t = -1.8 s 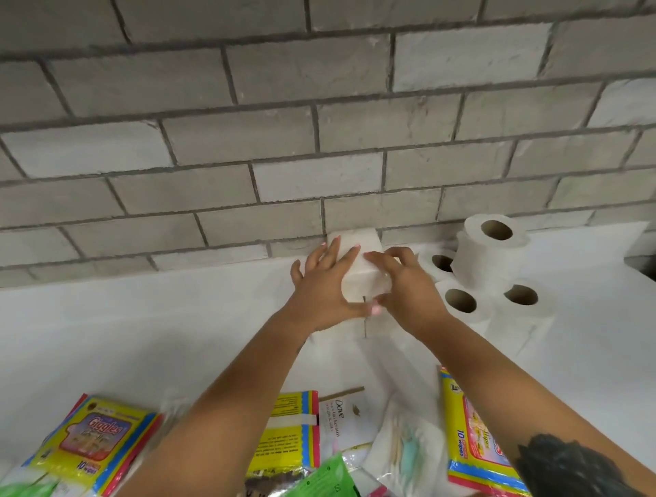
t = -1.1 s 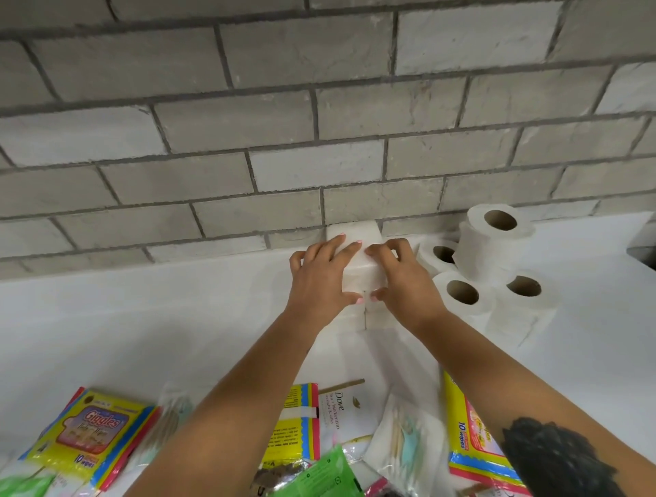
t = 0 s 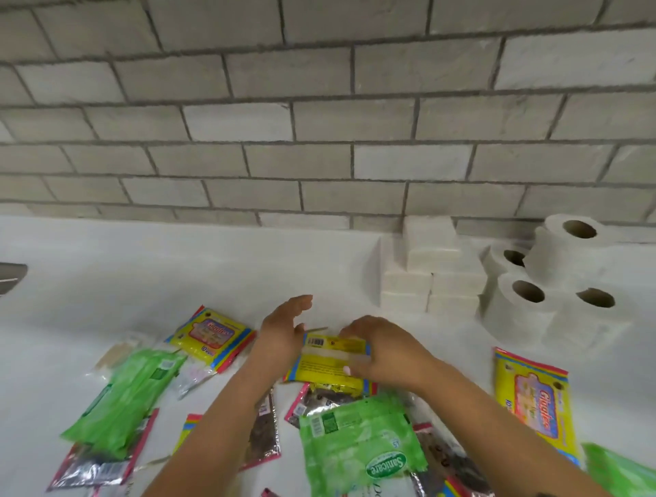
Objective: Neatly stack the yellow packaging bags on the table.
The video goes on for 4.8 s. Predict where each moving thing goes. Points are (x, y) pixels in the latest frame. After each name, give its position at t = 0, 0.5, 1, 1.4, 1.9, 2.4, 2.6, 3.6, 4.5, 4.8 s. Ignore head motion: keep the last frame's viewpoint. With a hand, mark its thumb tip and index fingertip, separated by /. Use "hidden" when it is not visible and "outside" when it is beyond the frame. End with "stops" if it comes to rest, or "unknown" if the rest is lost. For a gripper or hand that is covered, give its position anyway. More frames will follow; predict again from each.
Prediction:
yellow wipes pack: (330, 364) (320, 359) (336, 316) (335, 315) (341, 302) (347, 292) (347, 289) stops
left hand: (298, 324)/(309, 298) (274, 338)/(293, 313) (287, 300)/(288, 294) (321, 313)/(316, 299) (331, 294)/(323, 277) (339, 296)/(348, 280) (339, 294)/(348, 278) (245, 297)/(246, 275) (213, 335)/(187, 317) (216, 337)/(191, 336)
right hand: (344, 364)/(335, 327) (340, 381)/(326, 346) (350, 310)/(345, 310) (353, 307)/(358, 290) (346, 321)/(345, 304) (353, 311)/(355, 297) (354, 311)/(358, 292) (289, 313)/(293, 292) (238, 345)/(236, 315) (236, 346)/(231, 320)

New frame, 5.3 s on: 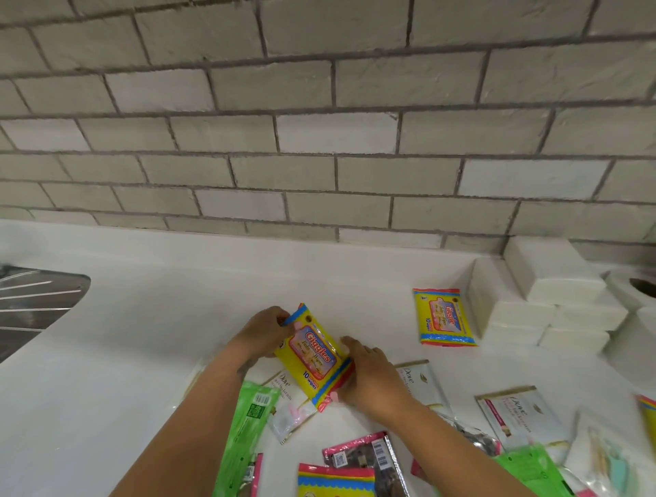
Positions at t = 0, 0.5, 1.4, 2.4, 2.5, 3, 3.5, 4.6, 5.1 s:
yellow wipes pack: (313, 355) (377, 321) (446, 314) (444, 315) (444, 315) (447, 311) (449, 309) (458, 316) (458, 316)
yellow wipes pack: (649, 420) (649, 420) (649, 420) (649, 420) (649, 420) (649, 420) (649, 420) outside outside
left hand: (301, 324)/(293, 324) (360, 276)/(348, 278) (428, 303)/(408, 284) (442, 363)/(434, 301) (439, 358)/(435, 301) (443, 349)/(437, 298) (450, 353)/(436, 292) (639, 436)/(629, 403) outside
right hand: (332, 384)/(338, 334) (397, 331)/(396, 335) (452, 332)/(448, 308) (447, 344)/(450, 313) (446, 341)/(450, 311) (449, 341)/(458, 311) (452, 342)/(456, 315) outside outside

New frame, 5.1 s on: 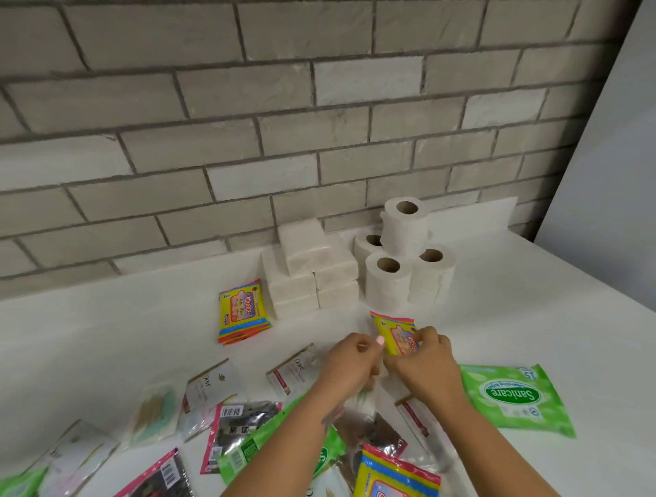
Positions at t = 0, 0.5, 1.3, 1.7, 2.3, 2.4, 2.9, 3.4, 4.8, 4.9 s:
yellow wipes pack: (397, 337) (306, 315) (238, 308) (242, 305) stops
yellow wipes pack: (396, 479) (396, 479) (396, 479) (396, 479) (396, 479) (396, 479) (396, 479) (396, 479) (358, 480) (346, 466)
green wipes pack: (282, 447) (282, 447) (282, 447) (282, 447) (282, 447) (282, 447) (282, 447) (307, 430) stops
left hand: (384, 337)/(380, 345) (311, 322)/(310, 321) (228, 304)/(228, 311) (230, 305)/(221, 289) (228, 303)/(230, 292) (226, 305)/(225, 289) (244, 339)/(248, 321) (309, 423)/(307, 400) outside/(331, 459) (315, 480)/(314, 442)
right hand: (383, 352)/(412, 336) (295, 369)/(306, 320) (254, 366)/(247, 335) (236, 327)/(239, 297) (243, 324)/(240, 298) (242, 324)/(236, 298) (274, 348)/(270, 324) (351, 426)/(344, 400) (341, 462)/(332, 408) (328, 465)/(317, 429)

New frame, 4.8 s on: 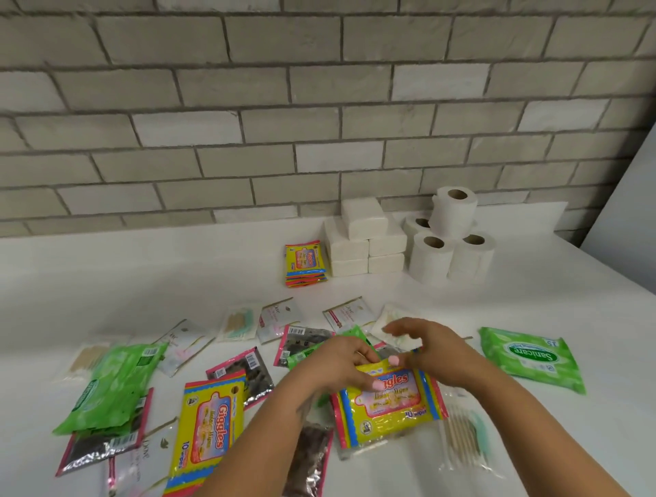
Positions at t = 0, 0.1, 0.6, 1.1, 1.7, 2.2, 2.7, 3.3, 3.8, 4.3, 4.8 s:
yellow wipes pack: (388, 402) (380, 389) (316, 300) (292, 287) (303, 257) stops
yellow wipes pack: (208, 431) (208, 431) (208, 431) (208, 431) (208, 431) (208, 431) (208, 431) (208, 431) (200, 425) (201, 379) (254, 294)
left hand: (380, 389)/(376, 364) (366, 369)/(365, 349) (257, 271)/(282, 284) (280, 279)/(279, 279) (297, 249)/(296, 255) (295, 251)/(282, 247) (272, 270)/(262, 264) (207, 360)/(210, 352) (201, 372)/(204, 364) (190, 305)/(217, 352) (263, 293)/(259, 299)
right hand: (386, 359)/(382, 326) (376, 360)/(368, 340) (322, 291)/(325, 287) (292, 273)/(299, 268) (296, 274)/(296, 248) (298, 277)/(305, 250) (281, 280)/(289, 255) (224, 386)/(228, 361) (216, 418)/(222, 377) (223, 370)/(229, 350) (262, 286)/(280, 264)

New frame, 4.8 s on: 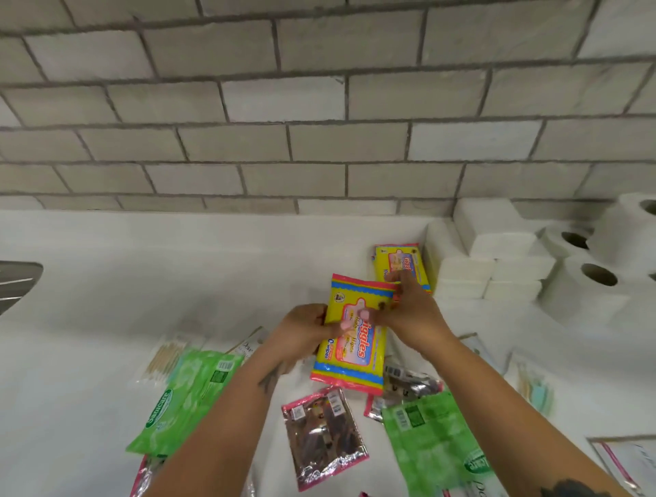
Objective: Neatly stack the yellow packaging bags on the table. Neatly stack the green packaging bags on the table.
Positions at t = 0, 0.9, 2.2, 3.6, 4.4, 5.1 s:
yellow wipes pack: (355, 333) (399, 261) stops
green wipes pack: (439, 446) (439, 446) (439, 446) (444, 419) (365, 363) (312, 324)
left hand: (361, 323)/(349, 324) (395, 254)/(389, 261) (392, 289)/(375, 273) (447, 421)/(442, 388) (359, 365)/(359, 351) (290, 285)/(296, 296)
right hand: (358, 313)/(381, 284) (408, 284)/(399, 265) (439, 318)/(427, 281) (480, 435)/(478, 389) (402, 331)/(381, 330) (318, 337)/(321, 322)

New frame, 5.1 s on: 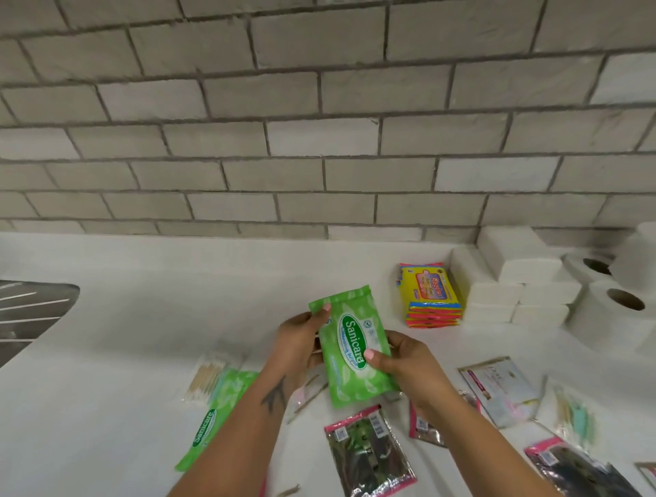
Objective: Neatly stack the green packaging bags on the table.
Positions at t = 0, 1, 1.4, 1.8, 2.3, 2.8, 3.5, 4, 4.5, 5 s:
green wipes pack: (354, 344) (373, 305) (371, 301) (374, 297) (374, 293) (372, 299) stops
green wipes pack: (217, 415) (217, 415) (217, 415) (217, 415) (217, 415) (217, 415) (243, 425) (263, 377) (281, 371) (318, 327)
left hand: (333, 306)/(337, 317) (369, 288)/(349, 288) (367, 309)/(372, 293) (369, 304)/(374, 289) (366, 301)/(367, 280) (280, 340)/(270, 320) (247, 404)/(203, 406) (258, 374)/(262, 366) (278, 355)/(283, 341) (270, 289)/(314, 312)
right hand: (361, 356)/(361, 343) (383, 337)/(390, 324) (378, 327)/(372, 308) (379, 320)/(376, 302) (382, 320)/(377, 295) (330, 338)/(325, 319) (294, 378)/(291, 365) (309, 340)/(305, 358) (289, 360)/(285, 357) (329, 326)/(341, 324)

